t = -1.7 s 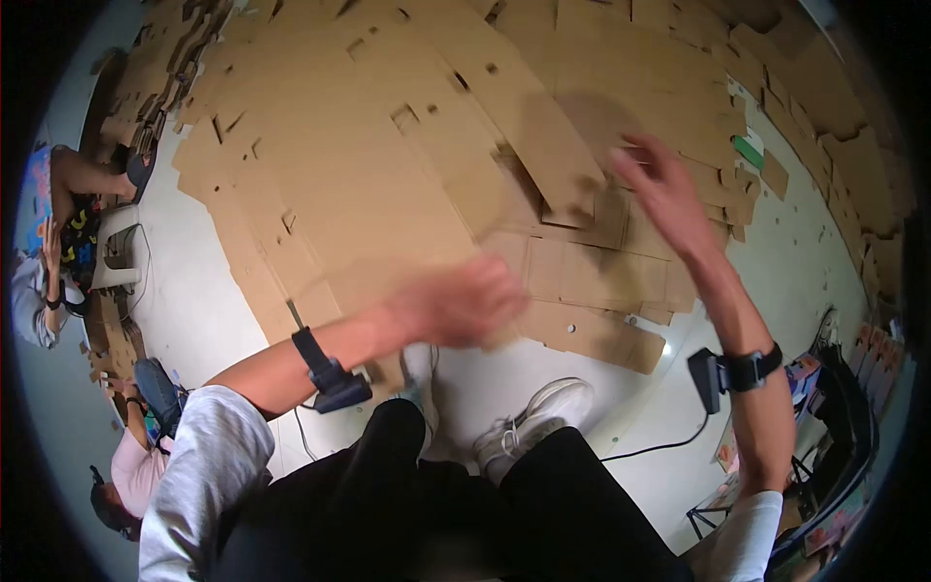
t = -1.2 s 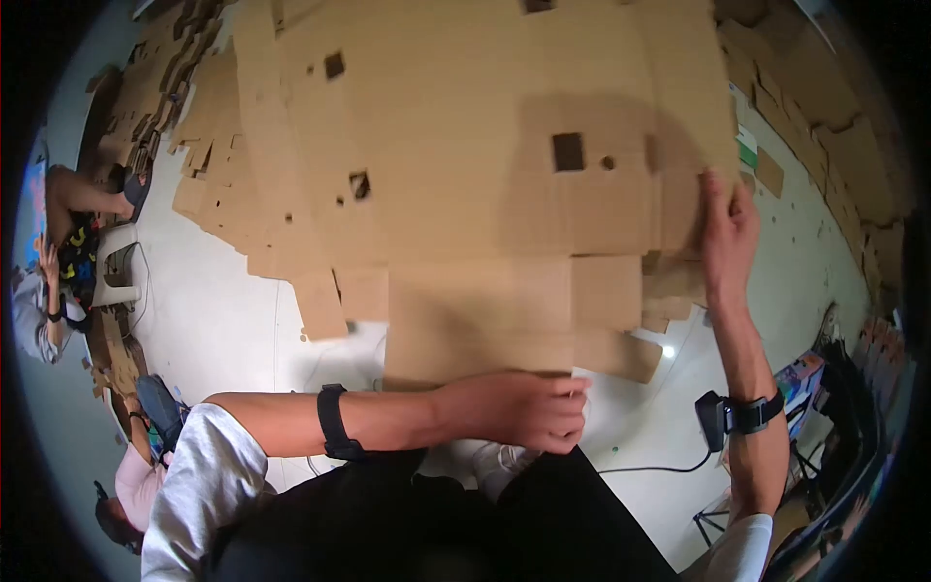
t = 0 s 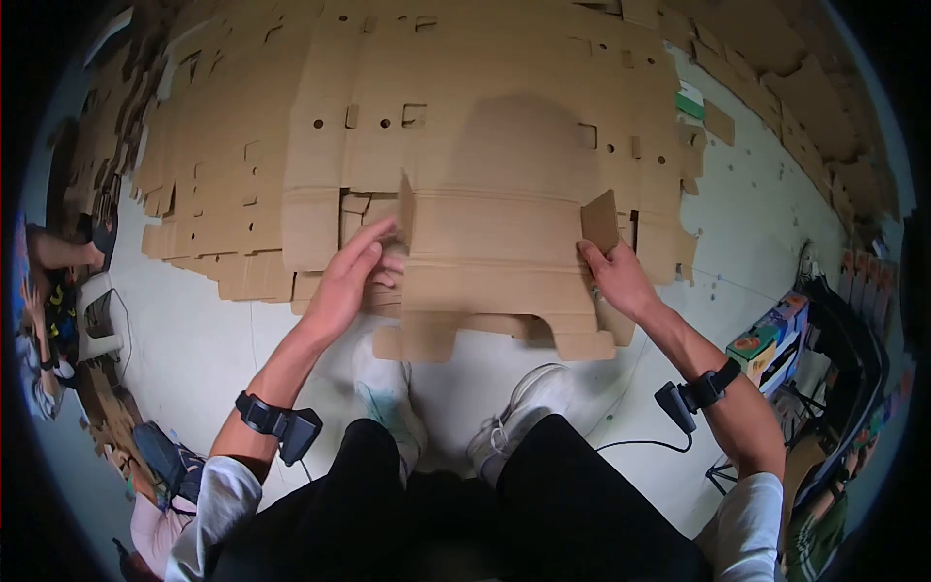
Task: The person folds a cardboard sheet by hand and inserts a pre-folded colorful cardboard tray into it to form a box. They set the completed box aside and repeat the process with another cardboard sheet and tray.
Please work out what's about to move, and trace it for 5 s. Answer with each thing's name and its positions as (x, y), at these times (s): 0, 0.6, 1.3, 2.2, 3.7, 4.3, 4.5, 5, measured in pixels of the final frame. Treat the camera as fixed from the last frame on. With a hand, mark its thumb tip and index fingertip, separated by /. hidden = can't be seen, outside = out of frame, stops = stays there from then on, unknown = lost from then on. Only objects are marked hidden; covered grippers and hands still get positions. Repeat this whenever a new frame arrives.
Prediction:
cardboard box blank with colorful printed side: (487, 124) (477, 181) (475, 190) (452, 182) (508, 192) (512, 191) stops
left hand: (380, 253)/(386, 214) (397, 314)/(418, 277) (403, 321)/(418, 276) (368, 313)/(376, 265) (418, 333)/(450, 311) (414, 322)/(405, 260) (409, 303)/(386, 245) (400, 271)/(383, 252)
right hand: (579, 249)/(585, 236) (585, 313)/(575, 285) (624, 358)/(625, 310) (503, 286)/(516, 280) (581, 302)/(575, 272) (638, 254)/(614, 257) (628, 293)/(632, 276) (604, 278)/(605, 254)

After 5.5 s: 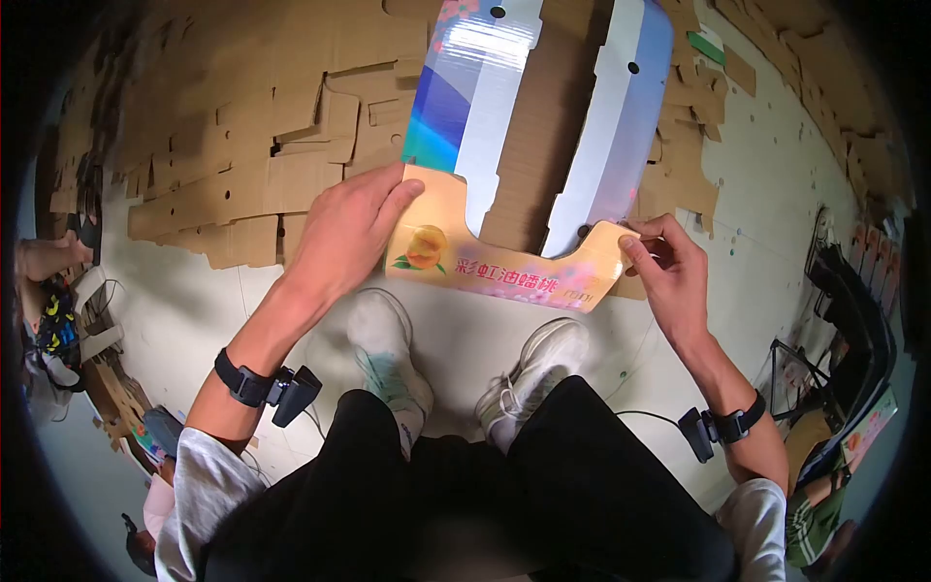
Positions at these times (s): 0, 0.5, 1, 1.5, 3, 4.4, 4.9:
cardboard box blank with colorful printed side: (538, 131) (553, 137) (567, 168) (566, 166) (556, 196) (537, 186) (535, 160)
left hand: (415, 185)/(400, 195) (422, 177)/(427, 193) (442, 224)/(435, 214) (457, 210)/(458, 160) (470, 139)/(452, 93) outside (372, 4)/outside
right hand: (625, 238)/(632, 242) (609, 248)/(611, 252) (615, 284)/(617, 288) (606, 273)/(623, 260) (711, 218)/(742, 165) (752, 53)/(717, 31) (675, 31)/(649, 9)

